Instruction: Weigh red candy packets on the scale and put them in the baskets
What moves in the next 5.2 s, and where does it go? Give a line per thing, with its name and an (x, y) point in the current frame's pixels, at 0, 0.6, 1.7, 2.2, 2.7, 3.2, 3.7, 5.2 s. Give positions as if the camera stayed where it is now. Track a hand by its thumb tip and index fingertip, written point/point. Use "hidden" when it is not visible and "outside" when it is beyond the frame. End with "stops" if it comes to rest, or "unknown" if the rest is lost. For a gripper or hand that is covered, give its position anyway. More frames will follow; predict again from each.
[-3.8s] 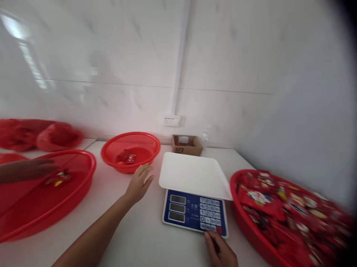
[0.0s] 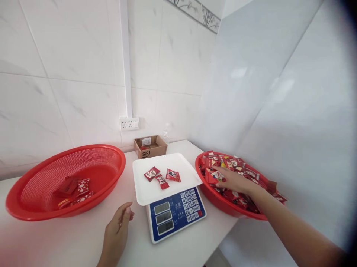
small red and white candy packet: (162, 182) (162, 182) (168, 176) (178, 169) hidden hidden hidden hidden
large red packet with cartoon print: (215, 177) (213, 171) (170, 167) (173, 165) stops
red packet with black lettering: hidden hidden hidden hidden hidden hidden (209, 161) (187, 167)
right hand: (219, 184)/(213, 166) (225, 173)/(216, 165) (172, 177)/(165, 173) (179, 170)/(174, 165) (224, 167)/(219, 165) (201, 172)/(202, 157) (209, 170)/(205, 157) (190, 166)/(186, 162)

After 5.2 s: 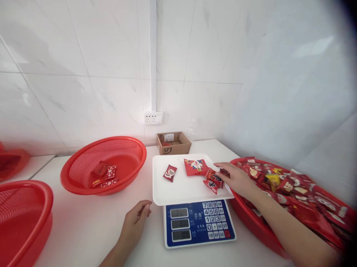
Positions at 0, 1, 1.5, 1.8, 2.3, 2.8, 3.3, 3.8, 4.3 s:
small red packet with dark print: (211, 185) (211, 185) (211, 185) (206, 190) (195, 192) (191, 190) (189, 188) stops
red packet with black lettering: (215, 177) (200, 178) (200, 178) (200, 178) (200, 178) (200, 178) (197, 182) stops
right hand: (218, 172)/(212, 166) (216, 170)/(210, 169) (213, 177)/(209, 173) (207, 191)/(200, 181) (204, 192)/(200, 188) (200, 191)/(191, 181) (201, 183)/(197, 169) (204, 180)/(199, 170) (191, 189)/(186, 171)

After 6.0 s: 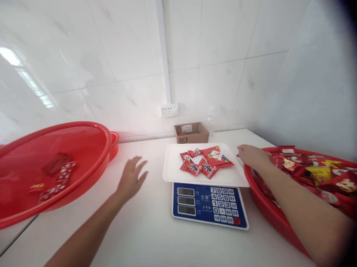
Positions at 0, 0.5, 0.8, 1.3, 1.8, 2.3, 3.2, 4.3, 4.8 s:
red plastic basket: (113, 145) (142, 146) (142, 149) (133, 160) stops
dark red packet with white label: (186, 157) (186, 157) (186, 157) (186, 157) (186, 157) (190, 161) (152, 162) stops
small red and white candy packet: (194, 153) (194, 153) (194, 153) (194, 153) (194, 153) (197, 153) (132, 161) stops
small red packet with dark print: (191, 168) (191, 168) (191, 168) (192, 168) (172, 158) hidden hidden hidden (146, 170)
large red packet with cartoon print: (216, 156) (216, 156) (216, 156) (216, 156) (216, 156) (216, 156) (222, 158) hidden (146, 160)
left hand: (145, 171)/(146, 162) (123, 159)/(121, 154) (144, 165)/(142, 164) (185, 178)/(189, 164) (177, 161)/(176, 152) (196, 163)/(197, 155) (230, 174)/(223, 153) (156, 178)/(162, 164) (173, 201)/(181, 198)
right hand: (237, 150)/(233, 151) (238, 152)/(234, 150) (238, 152)/(235, 150) (238, 152)/(235, 150) (237, 153)/(235, 151) (237, 153)/(234, 151) (237, 152)/(234, 151) (237, 153)/(233, 153) (244, 159)/(247, 152)

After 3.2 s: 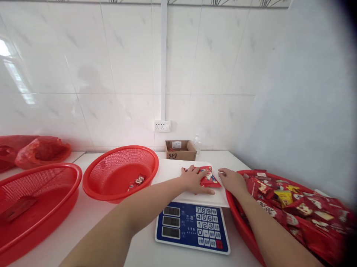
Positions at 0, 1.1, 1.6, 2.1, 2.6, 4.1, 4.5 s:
large red packet with cartoon print: (208, 177) hidden (134, 173) stops
small red candy packet: hidden hidden hidden (252, 187) (264, 178) (200, 173) (199, 174)
left hand: (215, 194)/(209, 172) (143, 194)/(150, 179) (159, 220)/(167, 218) (153, 212)/(160, 209) (153, 209)/(158, 206) (152, 204)/(157, 202) (152, 205)/(157, 202)
right hand: (221, 172)/(218, 171) (221, 173)/(218, 173) (227, 180)/(229, 173) (254, 194)/(252, 194) (261, 172)/(266, 175) (193, 148)/(190, 155) (198, 148)/(200, 150)

